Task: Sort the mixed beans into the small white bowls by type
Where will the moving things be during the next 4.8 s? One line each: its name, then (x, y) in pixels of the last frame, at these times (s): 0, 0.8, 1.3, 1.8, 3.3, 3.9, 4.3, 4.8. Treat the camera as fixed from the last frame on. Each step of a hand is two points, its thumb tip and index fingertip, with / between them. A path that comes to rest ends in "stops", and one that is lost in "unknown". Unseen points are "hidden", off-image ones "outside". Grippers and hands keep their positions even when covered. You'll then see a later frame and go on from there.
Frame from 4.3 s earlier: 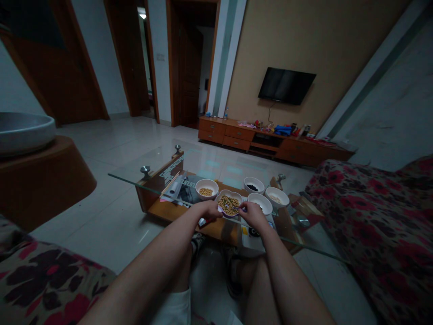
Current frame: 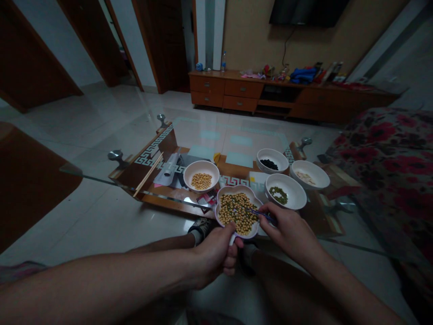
flower-shaped dish of mixed beans: (237, 211) (238, 212) (236, 212) (240, 214) (238, 212) (232, 217) (228, 213) (229, 210)
small purple-handled spoon: (263, 215) (262, 209) (253, 197) (218, 180) (277, 185) (267, 186) (244, 204) (239, 208)
left hand: (233, 223)/(240, 243) (233, 221)/(241, 243) (233, 221)/(242, 242) (239, 222)/(241, 242) (233, 221)/(239, 238) (230, 223)/(234, 240) (232, 219)/(234, 238) (237, 231)/(236, 240)
right hand: (260, 217)/(259, 214) (261, 212)/(258, 209) (250, 199)/(248, 196) (220, 183)/(220, 180) (269, 195)/(275, 194) (260, 192)/(265, 193) (245, 209)/(244, 203) (239, 213)/(241, 213)

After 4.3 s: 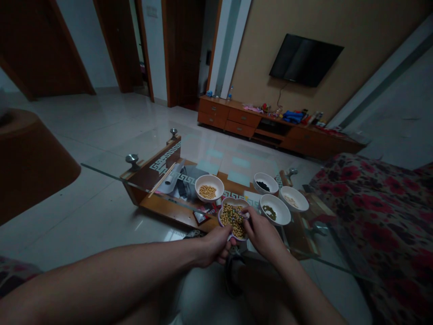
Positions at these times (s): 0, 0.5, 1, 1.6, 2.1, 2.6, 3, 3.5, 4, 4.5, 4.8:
flower-shaped dish of mixed beans: (234, 218) (236, 215) (237, 213) (245, 212) (249, 213) stops
white bowl of yellow soybeans: (209, 188) (209, 188) (209, 188) (209, 188) (205, 183) (202, 179) (184, 166) (209, 178) (236, 190) (268, 205) (279, 211)
white bowl of green mung beans: (275, 209) (275, 209) (275, 209) (275, 209) (280, 210) (286, 205) (222, 184) (197, 184) stops
small purple-handled spoon: (244, 215) (239, 218) (245, 209) (270, 207) (267, 212) (273, 209) (214, 195) (190, 190) hidden hidden hidden
left hand: (232, 226)/(233, 242) (237, 237)/(235, 243) (238, 234)/(238, 238) (233, 218)/(225, 233) unknown
right hand: (245, 218)/(243, 214) (239, 222)/(239, 222) (246, 212)/(246, 215) (271, 221)/(270, 216) (274, 221)/(267, 217) (281, 222)/(273, 219) (222, 202)/(218, 202) (196, 197)/(192, 196) unknown

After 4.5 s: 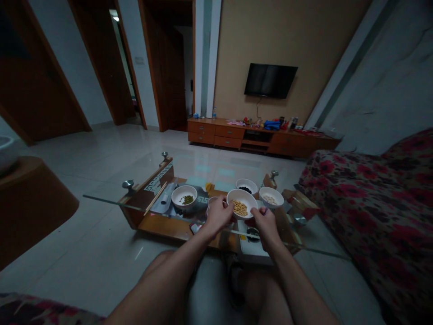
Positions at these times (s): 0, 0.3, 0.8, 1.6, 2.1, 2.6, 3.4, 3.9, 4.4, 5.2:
flower-shaped dish of mixed beans: (216, 206) (216, 206) (219, 211) (224, 218) (224, 218) (225, 222) stops
white bowl of yellow soybeans: (242, 204) (254, 208) stops
small purple-handled spoon: hidden hidden hidden (282, 208) (245, 220) (240, 224) (239, 222) (241, 221) (240, 222) (247, 215)
left hand: (233, 202)/(232, 202) (221, 202)/(220, 202) unknown
right hand: (250, 208)/(258, 211) (262, 213)/(269, 216) unknown

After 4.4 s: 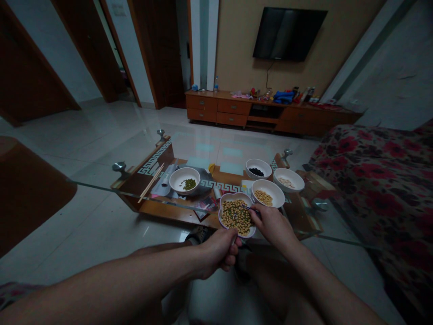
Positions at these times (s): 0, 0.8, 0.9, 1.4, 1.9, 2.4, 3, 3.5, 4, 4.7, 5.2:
small purple-handled spoon: (252, 209) (262, 202) (260, 203) (256, 208) (254, 206) (260, 203) (261, 213) (260, 213) (259, 212) (263, 212) (262, 214)
right hand: (251, 211)/(249, 211) (260, 205)/(257, 202) (259, 205)/(256, 203) (255, 209)/(255, 209) (255, 209)/(254, 209) (258, 205)/(257, 203) (261, 215)/(262, 216) (259, 215)/(258, 215) (258, 214)/(257, 214) (261, 213)/(261, 214) (259, 215)/(260, 216)

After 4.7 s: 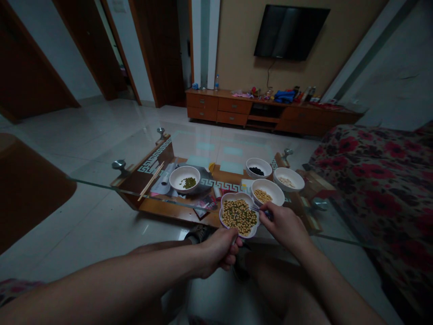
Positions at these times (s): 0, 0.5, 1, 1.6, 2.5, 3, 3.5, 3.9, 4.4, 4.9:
small purple-handled spoon: (263, 211) (262, 213) (276, 201) (260, 210) (259, 211) (275, 201) (260, 211) (257, 212) stops
right hand: (261, 212)/(262, 213) (260, 214)/(260, 215) (271, 202)/(271, 201) (259, 212)/(258, 212) (259, 213)/(258, 214) (270, 202)/(270, 200) (258, 213)/(258, 213) (256, 215)/(254, 213) stops

